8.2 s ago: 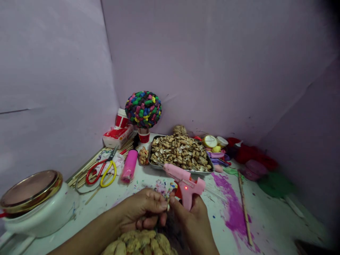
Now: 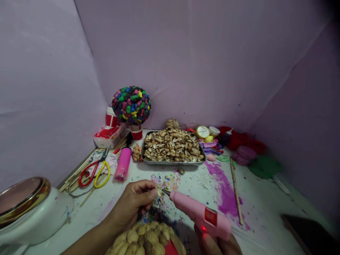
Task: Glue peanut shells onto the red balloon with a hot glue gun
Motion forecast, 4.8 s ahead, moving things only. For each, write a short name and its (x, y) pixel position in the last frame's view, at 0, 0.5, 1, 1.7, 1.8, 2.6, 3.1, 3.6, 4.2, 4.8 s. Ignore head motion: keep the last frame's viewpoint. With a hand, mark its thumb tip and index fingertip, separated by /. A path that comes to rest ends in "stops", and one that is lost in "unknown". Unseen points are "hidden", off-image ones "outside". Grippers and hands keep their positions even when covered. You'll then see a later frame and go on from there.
red balloon with peanut shells: (146, 242) (146, 242) (146, 242) outside outside outside outside (169, 225) (169, 233) (169, 235)
peanut shell half: (159, 191) (162, 198) (164, 202) (158, 197) (154, 192) (148, 187) (139, 182) (124, 228) (149, 241) (155, 237)
left hand: (161, 191)/(157, 191) (164, 195)/(162, 197) (165, 202)/(162, 200) (159, 196)/(158, 193) (154, 188)/(153, 187) (149, 186)/(147, 185) (138, 181)/(139, 180) (123, 234)/(131, 229) (139, 253)/outside (147, 246)/outside

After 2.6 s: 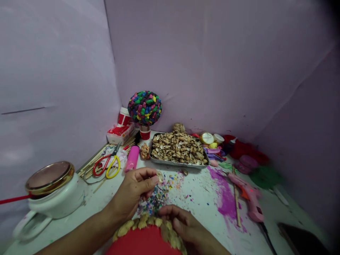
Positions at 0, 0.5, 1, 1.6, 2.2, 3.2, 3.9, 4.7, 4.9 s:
red balloon with peanut shells: (146, 239) (146, 239) (177, 210) (176, 217) (177, 218) (180, 216) (181, 217) (185, 218) (185, 217)
peanut shell half: (160, 178) (155, 172) (148, 201) (162, 218) (168, 214) hidden hidden hidden hidden
left hand: (162, 178)/(158, 177) (155, 171)/(154, 171) (148, 205)/(153, 203) (155, 225)/(159, 229) (163, 218)/(164, 229) (163, 210)/(185, 212) (168, 215)/(186, 216) (184, 234)/(185, 190) (180, 231)/(189, 195)
right hand: (172, 224)/(160, 215) outside/(156, 213) (187, 241)/(200, 183) (180, 242)/(193, 190) (183, 240)/(197, 189) (186, 231)/(200, 185) (188, 235)/(199, 185) (189, 236)/(203, 185) (188, 220)/(199, 183)

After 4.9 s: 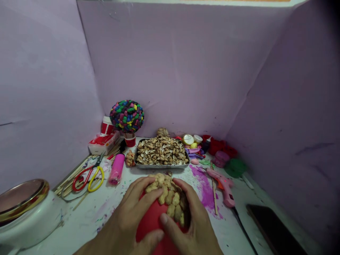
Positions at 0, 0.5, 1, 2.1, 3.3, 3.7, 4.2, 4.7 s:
red balloon with peanut shells: (162, 212) (162, 212) (162, 213) (162, 214) hidden (119, 215) (129, 218) (129, 218)
small peanut shell figure with orange trim: (130, 159) (130, 159) (130, 159) (130, 159) (131, 159) (127, 152) (148, 177) (147, 179)
left hand: (157, 225)/(164, 191) (162, 226)/(163, 194) (160, 228)/(163, 196) (161, 226)/(161, 195) (131, 164)/(134, 156) (124, 160)/(129, 153) (143, 187)/(149, 181) (143, 187)/(149, 184)
right hand: (166, 214)/(175, 180) (164, 230)/(172, 182) (169, 210)/(173, 184) (188, 188)/(175, 180) unknown

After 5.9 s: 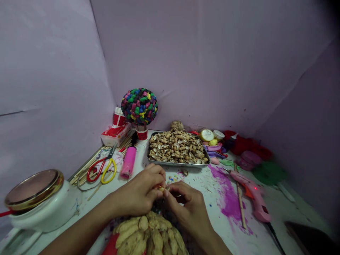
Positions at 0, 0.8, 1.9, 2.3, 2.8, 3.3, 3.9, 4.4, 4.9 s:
peanut shell half: hidden (176, 184) (171, 194) (174, 190) (173, 197) (173, 193) (172, 194) (177, 189) (174, 193)
small peanut shell figure with orange trim: (160, 188) (142, 156) (143, 161) stops
left hand: (162, 191)/(164, 196) (144, 159)/(147, 155) (174, 198)/(177, 195) (174, 182)/(176, 187) (178, 185)/(178, 194) (177, 185)/(173, 197) (175, 184)/(174, 200) (178, 189)/(172, 198) (172, 191)/(171, 196)
right hand: (166, 192)/(163, 194) (178, 180)/(177, 183) (170, 191)/(171, 199) (178, 189)/(173, 202) (198, 187)/(193, 202) (176, 188)/(172, 177) (177, 186)/(177, 190) (181, 183)/(181, 186) (181, 190)/(179, 192)

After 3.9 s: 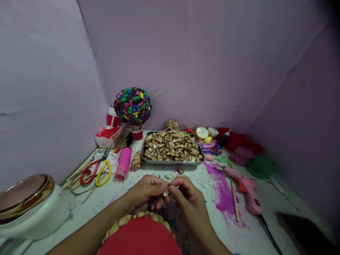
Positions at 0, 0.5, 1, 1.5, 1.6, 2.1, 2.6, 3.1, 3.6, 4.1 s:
pink hot glue gun: (246, 186) (246, 186) (246, 186) (246, 186) (246, 186) (246, 186) (246, 186) (246, 186) (249, 183) (251, 181)
peanut shell half: (166, 193) (171, 188) (168, 192) (160, 209) (158, 212) (168, 193) (169, 193) (172, 196) (173, 201) (174, 203)
small peanut shell figure with orange trim: (137, 160) (137, 160) (137, 160) (137, 160) (135, 157) (137, 143) stops
left hand: (169, 183)/(169, 199) (172, 188)/(166, 197) (167, 190)/(165, 195) (148, 174)/(142, 184) (144, 170)/(141, 169) (167, 180)/(164, 198) (172, 187)/(168, 203) (174, 192)/(167, 208) (174, 198)/(168, 211) (174, 201)/(170, 213)
right hand: (171, 185)/(171, 189) (175, 182)/(175, 185) (174, 188)/(173, 191) (164, 200)/(164, 204) (163, 202)/(163, 206) (172, 186)/(172, 190) (172, 185)/(171, 186) (279, 206)/(279, 211) unknown

